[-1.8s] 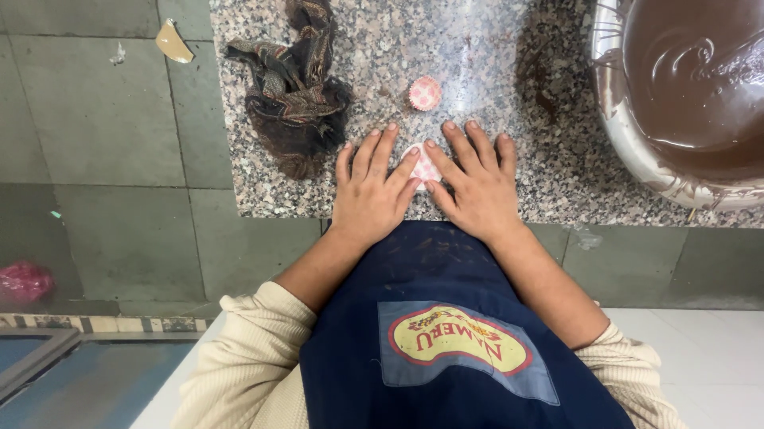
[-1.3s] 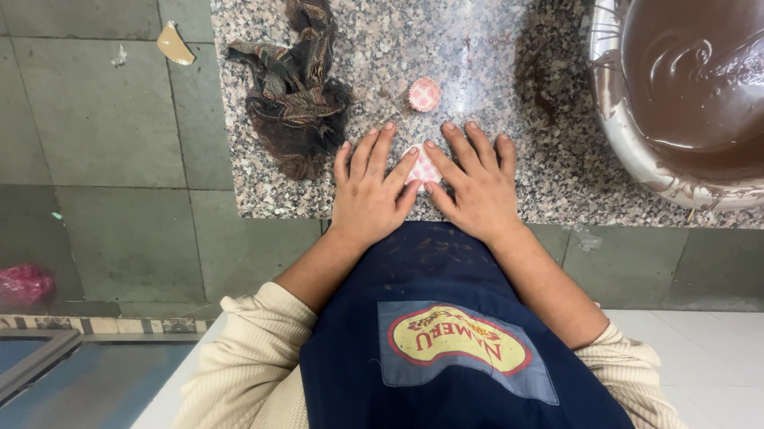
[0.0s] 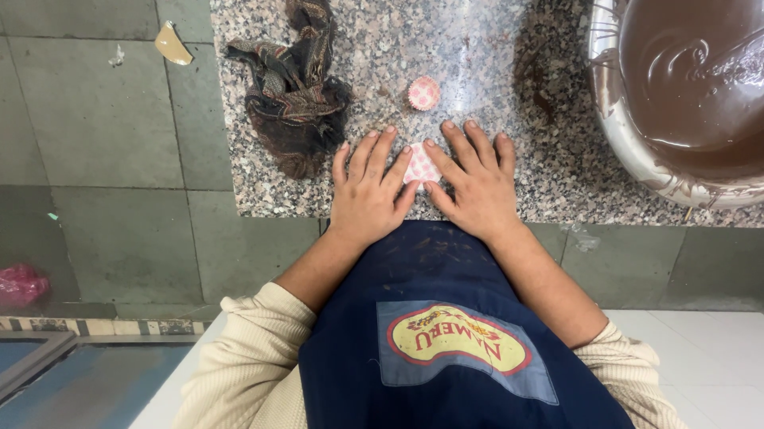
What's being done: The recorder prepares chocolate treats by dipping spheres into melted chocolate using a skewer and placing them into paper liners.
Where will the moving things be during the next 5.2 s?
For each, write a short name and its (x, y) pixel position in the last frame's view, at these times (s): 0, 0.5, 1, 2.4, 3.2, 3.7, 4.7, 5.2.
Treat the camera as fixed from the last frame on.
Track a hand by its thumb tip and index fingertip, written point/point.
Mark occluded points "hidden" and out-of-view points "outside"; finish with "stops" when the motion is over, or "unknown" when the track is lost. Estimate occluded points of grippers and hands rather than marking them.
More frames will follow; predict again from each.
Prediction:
pink checkered paper liner: (419, 166) (419, 166) (421, 169) (438, 170) (440, 174) (438, 179) (438, 178) (440, 171)
left hand: (416, 182)/(406, 151) (412, 184)/(406, 150) (411, 186)/(407, 150) (429, 170)/(423, 164) (430, 174)/(425, 162) stops
right hand: (427, 183)/(428, 143) (428, 183)/(428, 144) (430, 193)/(437, 147) (447, 168)/(450, 158) (448, 172)/(453, 168) (443, 179)/(449, 177) (446, 177)/(448, 173) (447, 175)/(448, 168)

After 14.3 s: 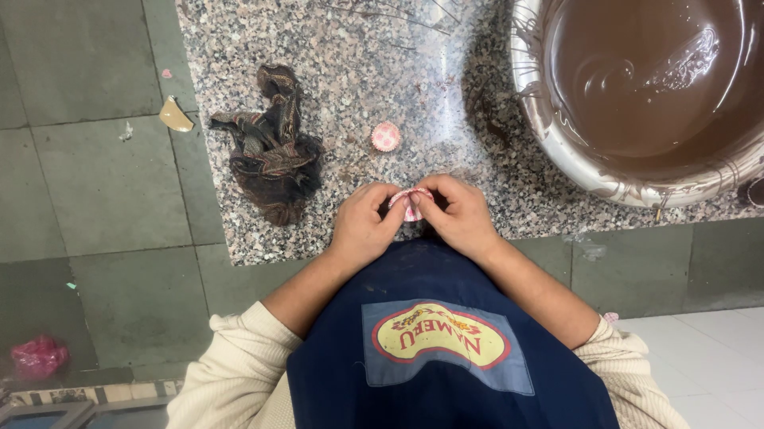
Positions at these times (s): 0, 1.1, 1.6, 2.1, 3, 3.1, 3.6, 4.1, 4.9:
left hand: (404, 201)/(398, 196) (404, 204)/(406, 203) stops
right hand: (415, 198)/(418, 190) (419, 200)/(419, 197) (427, 203)/(422, 201) (430, 203)/(424, 201) (439, 201)/(432, 197) (442, 200)/(436, 196) (436, 199)/(432, 196) (435, 210)/(420, 200) (435, 223)/(423, 206)

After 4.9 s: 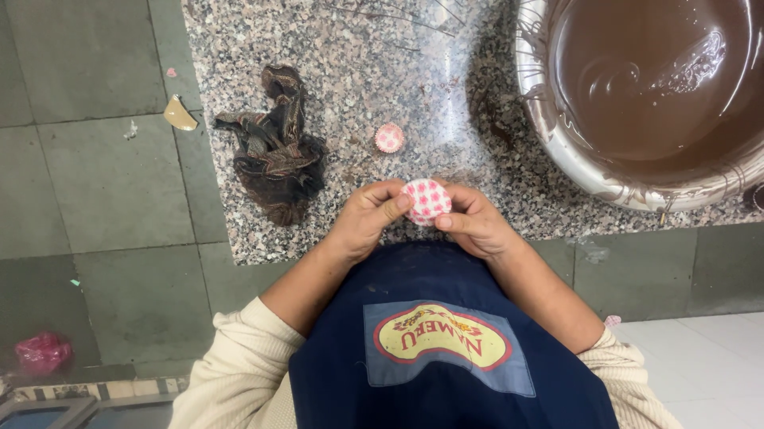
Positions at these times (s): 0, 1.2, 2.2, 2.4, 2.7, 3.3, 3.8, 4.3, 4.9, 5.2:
pink checkered paper liner: (425, 201) (409, 194) (415, 199) (416, 198) (415, 198) (412, 197) (416, 201) (447, 191) (295, 179) (295, 179)
left hand: (407, 199)/(414, 204) (402, 192)/(407, 183) (411, 197)/(410, 187) (416, 198)/(413, 188) (412, 195)/(410, 184) (408, 198)/(405, 186) (411, 204)/(410, 189) (406, 186)/(398, 158) (414, 189)/(411, 163) (397, 185)/(395, 162)
right hand: (439, 221)/(427, 204) (423, 209)/(426, 172) (424, 197)/(425, 188) (423, 198)/(424, 189) (423, 199)/(424, 189) (419, 198)/(421, 187) (426, 201)/(428, 191) (455, 193)/(461, 181) (527, 214)/(530, 208) (547, 231)/(550, 226)

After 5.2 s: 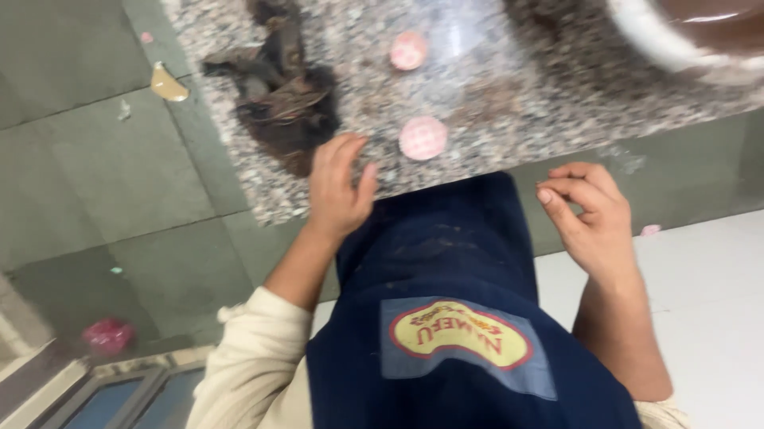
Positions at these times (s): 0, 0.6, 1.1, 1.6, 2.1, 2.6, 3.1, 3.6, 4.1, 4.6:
wooden skewer: hidden (603, 114) (628, 129) (709, 148) (699, 182) outside outside outside outside outside
left hand: (369, 166)/(359, 142) (392, 204)/(386, 186) (407, 184)/(404, 162) (399, 185)/(404, 181) (383, 97)/(401, 101) (341, 101)/(351, 95) (346, 157)/(349, 152) (384, 143)/(389, 132) (390, 150)/(398, 133) (385, 149)/(390, 130)
right hand: (542, 191)/(545, 184) (601, 123)/(623, 120) (628, 172)/(623, 172) (690, 225)/(700, 216) (755, 227)/(741, 220) outside outside outside outside outside

